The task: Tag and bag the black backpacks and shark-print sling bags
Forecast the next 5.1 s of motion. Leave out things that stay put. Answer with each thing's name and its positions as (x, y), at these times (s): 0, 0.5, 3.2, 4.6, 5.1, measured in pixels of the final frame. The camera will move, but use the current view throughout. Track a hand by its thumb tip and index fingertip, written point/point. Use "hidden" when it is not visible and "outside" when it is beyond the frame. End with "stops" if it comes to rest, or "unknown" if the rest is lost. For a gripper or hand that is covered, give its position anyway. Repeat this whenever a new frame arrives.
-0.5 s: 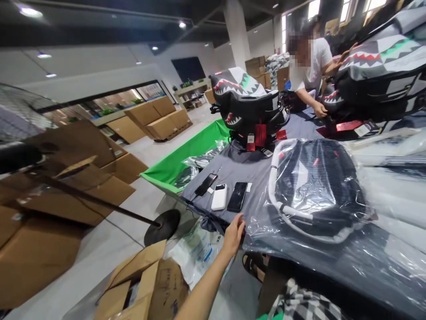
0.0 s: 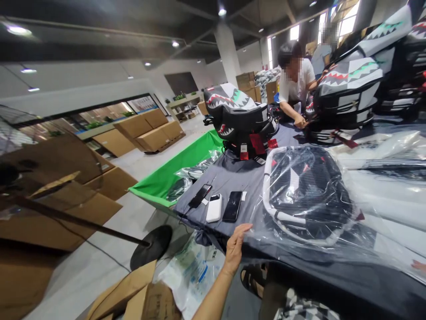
left hand: (241, 233)/(250, 231) (274, 225)/(267, 215) (304, 226)/(299, 230) (272, 217)/(271, 222) (272, 216)/(272, 222)

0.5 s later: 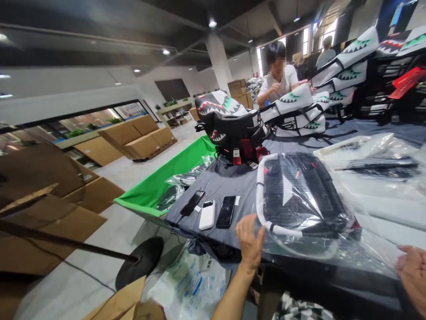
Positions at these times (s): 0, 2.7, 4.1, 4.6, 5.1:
black backpack in clear plastic bag: (303, 201) (302, 196) (304, 197) (303, 197) (298, 193)
left hand: (266, 226)/(260, 217) (295, 226)/(290, 230) (265, 219)/(264, 224) stops
right hand: (404, 252)/(398, 250) (338, 240)/(348, 248) unknown

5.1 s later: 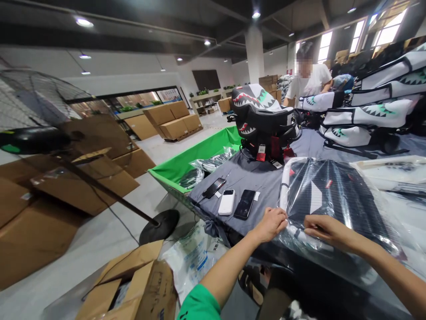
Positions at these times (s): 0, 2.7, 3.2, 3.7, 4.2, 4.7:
black and white shark-print backpack: (262, 105) (265, 109) (320, 130) (357, 234) (331, 213) (343, 221)
left hand: (286, 221)/(285, 226) (293, 135)/(289, 127) (343, 160)/(323, 168) outside/(344, 308) (346, 292)/(325, 289) outside/(356, 309)
right hand: (312, 234)/(323, 243) (329, 197)/(330, 188) unknown

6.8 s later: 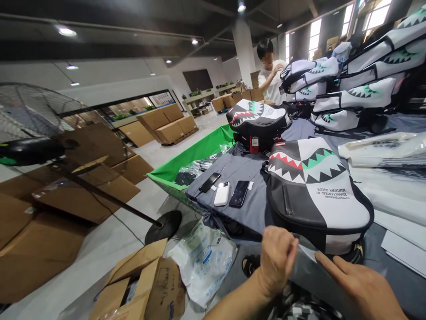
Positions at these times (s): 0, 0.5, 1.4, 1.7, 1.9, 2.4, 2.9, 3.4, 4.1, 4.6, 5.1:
black and white shark-print backpack: (316, 191) (316, 191) (320, 194) (318, 196) (318, 197) (320, 183) (325, 183) (327, 186) (315, 187) (315, 191) (317, 187)
translucent white wrapping sheet: (318, 276) (339, 283) (339, 267) (335, 268) (331, 270) (337, 245) (339, 233) (350, 238) (321, 238) (326, 249) (334, 251)
left hand: (296, 243)/(298, 245) (319, 267)/(314, 258) (319, 265)/(315, 261) (311, 263)/(312, 262) (309, 262)/(308, 259) (306, 246)/(299, 227) (307, 233)/(306, 219) (319, 232)/(309, 227) (294, 231)/(295, 235) (309, 244)/(302, 239) (310, 252)/(307, 253)
right hand: (348, 272)/(320, 255) (365, 286)/(368, 281) (362, 262)/(345, 251) (360, 266)/(347, 259) (355, 263)/(345, 261) (358, 234)/(360, 231) (372, 220)/(370, 225) (376, 223)/(377, 235) (342, 237)/(334, 237) (342, 237)/(342, 243) (347, 240)/(339, 241)

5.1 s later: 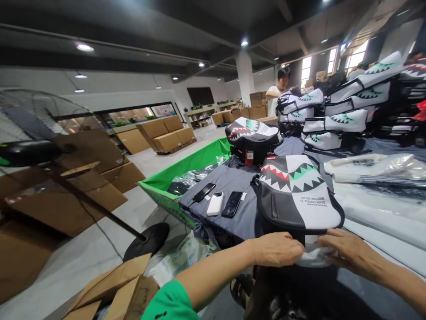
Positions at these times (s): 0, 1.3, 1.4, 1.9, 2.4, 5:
black and white shark-print backpack: (298, 197) (296, 205) (297, 206) (298, 201) stops
translucent white wrapping sheet: (313, 256) (312, 265) (313, 266) (331, 260) (333, 263) (339, 261)
left hand: (295, 260)/(293, 262) (292, 277)/(294, 275) (289, 277)/(290, 275) (326, 267)/(318, 275) (327, 273)/(317, 278) (339, 280)/(332, 278)
right hand: (325, 247)/(318, 248) (345, 263)/(335, 266) (347, 265)/(334, 266) (342, 244)/(337, 255) (343, 256)/(347, 252) outside

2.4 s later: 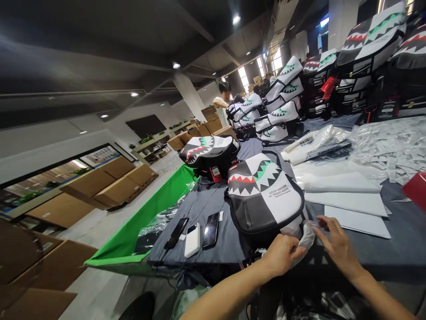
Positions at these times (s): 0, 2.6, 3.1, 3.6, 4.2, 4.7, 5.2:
translucent white wrapping sheet: (306, 237) (310, 233) (311, 231) (310, 234) (311, 230) (308, 231) (313, 228)
strip of clear tape: hidden outside outside (316, 260) (309, 245) (307, 246) hidden
left hand: (306, 249)/(301, 258) (313, 251)/(310, 251) (316, 249)/(308, 255) (328, 271)/(307, 256) (313, 245)/(316, 250) (306, 247)/(303, 228) (303, 258)/(313, 245)
right hand: (310, 228)/(312, 222) outside outside (316, 249)/(318, 259) (298, 242)/(298, 239) (311, 249)/(313, 256) (327, 245)/(319, 243)

